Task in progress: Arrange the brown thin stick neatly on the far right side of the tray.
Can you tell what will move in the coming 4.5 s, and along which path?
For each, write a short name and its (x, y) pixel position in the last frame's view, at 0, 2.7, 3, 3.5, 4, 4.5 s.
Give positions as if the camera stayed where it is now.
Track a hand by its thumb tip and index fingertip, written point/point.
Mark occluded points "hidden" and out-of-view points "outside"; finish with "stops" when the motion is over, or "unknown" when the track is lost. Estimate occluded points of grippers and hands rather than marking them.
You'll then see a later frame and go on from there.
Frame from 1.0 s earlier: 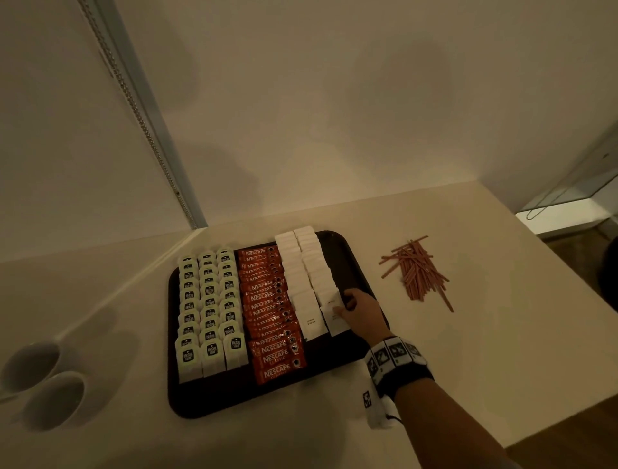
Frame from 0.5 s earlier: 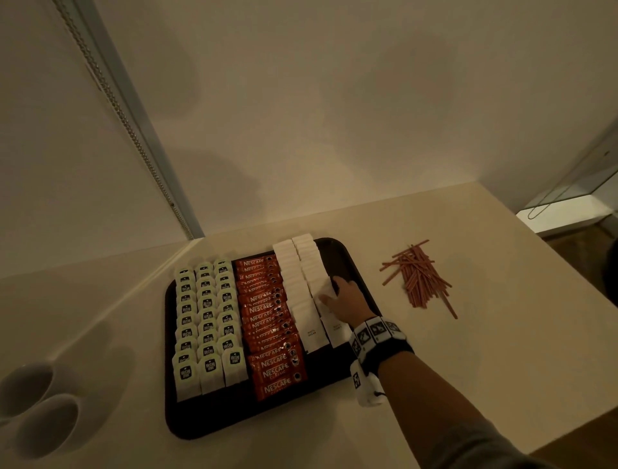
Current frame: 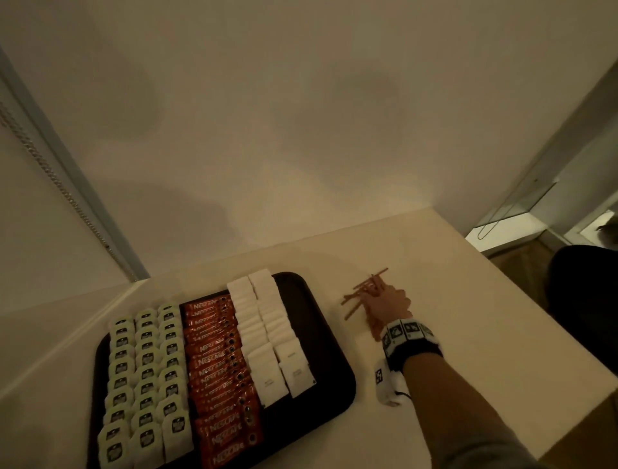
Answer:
bunch of thin brown sticks: hidden (128, 320) (114, 326) (168, 340) (179, 367) (180, 339)

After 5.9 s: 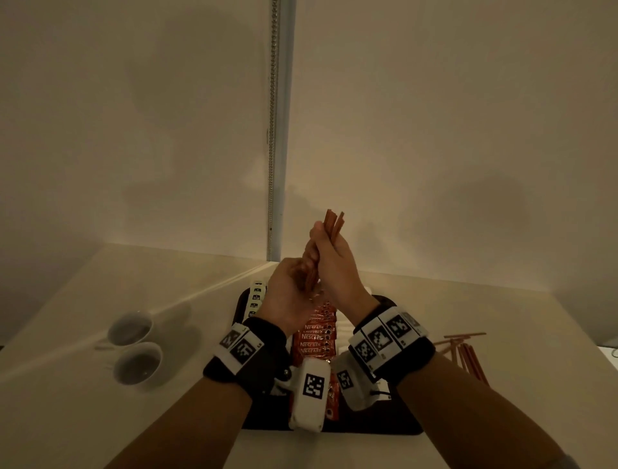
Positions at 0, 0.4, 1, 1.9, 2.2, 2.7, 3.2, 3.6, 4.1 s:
bunch of thin brown sticks: (321, 250) (303, 266) (233, 314) (277, 315) (290, 321) (302, 318) (325, 302) (355, 310) hidden
left hand: (310, 262)/(320, 270) (310, 268)/(322, 253) (240, 305)/(250, 315) (289, 303)/(300, 314) (300, 303)/(311, 309) (314, 298)/(317, 305) (333, 306)/(340, 313) (321, 342)/(327, 343) unknown
right hand: (313, 224)/(312, 244) (281, 239)/(280, 248) (311, 376)/(321, 373) (277, 305)/(291, 275) (285, 369)/(274, 273) (297, 357)/(283, 278) (319, 276)/(311, 283) (348, 297)/(343, 302) unknown

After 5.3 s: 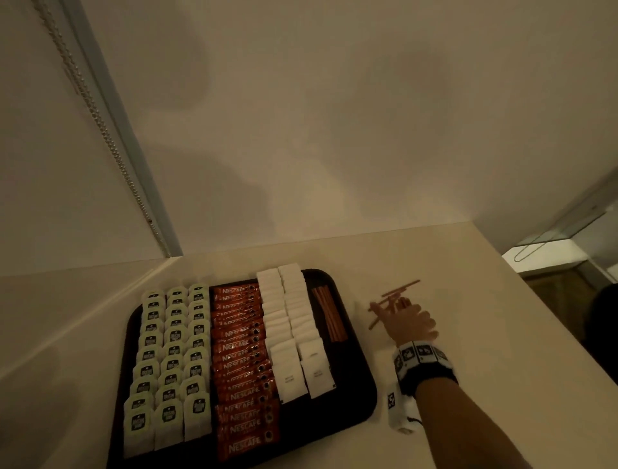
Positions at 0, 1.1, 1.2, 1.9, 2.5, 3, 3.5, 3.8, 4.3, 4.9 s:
bunch of thin brown sticks: hidden hidden hidden hidden (212, 259) (159, 275) (131, 297) (190, 278) (204, 299) (174, 403)
single thin brown stick: (401, 288) (401, 288) (401, 288) (401, 288) (401, 288) (401, 288) (407, 284) (399, 289) (239, 288) hidden

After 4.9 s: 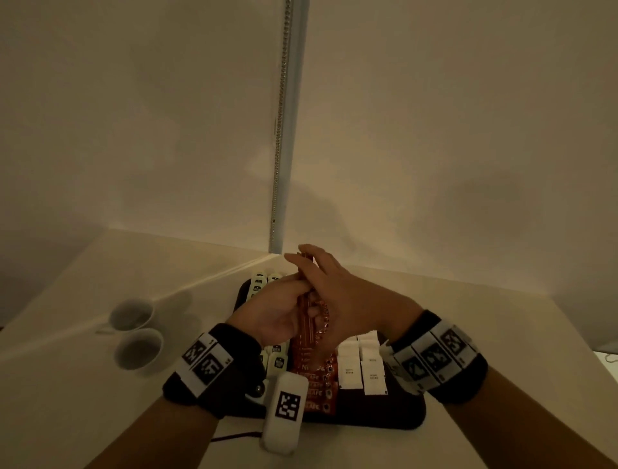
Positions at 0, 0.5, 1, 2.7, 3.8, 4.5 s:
bunch of thin brown sticks: (306, 317) (302, 315) (330, 291) hidden hidden (396, 338)
left hand: (320, 277)/(325, 288) (320, 282)/(332, 281) (340, 293)/(350, 306) unknown
right hand: (310, 362)/(287, 252) (297, 362)/(282, 259) (327, 250)/(320, 263) unknown

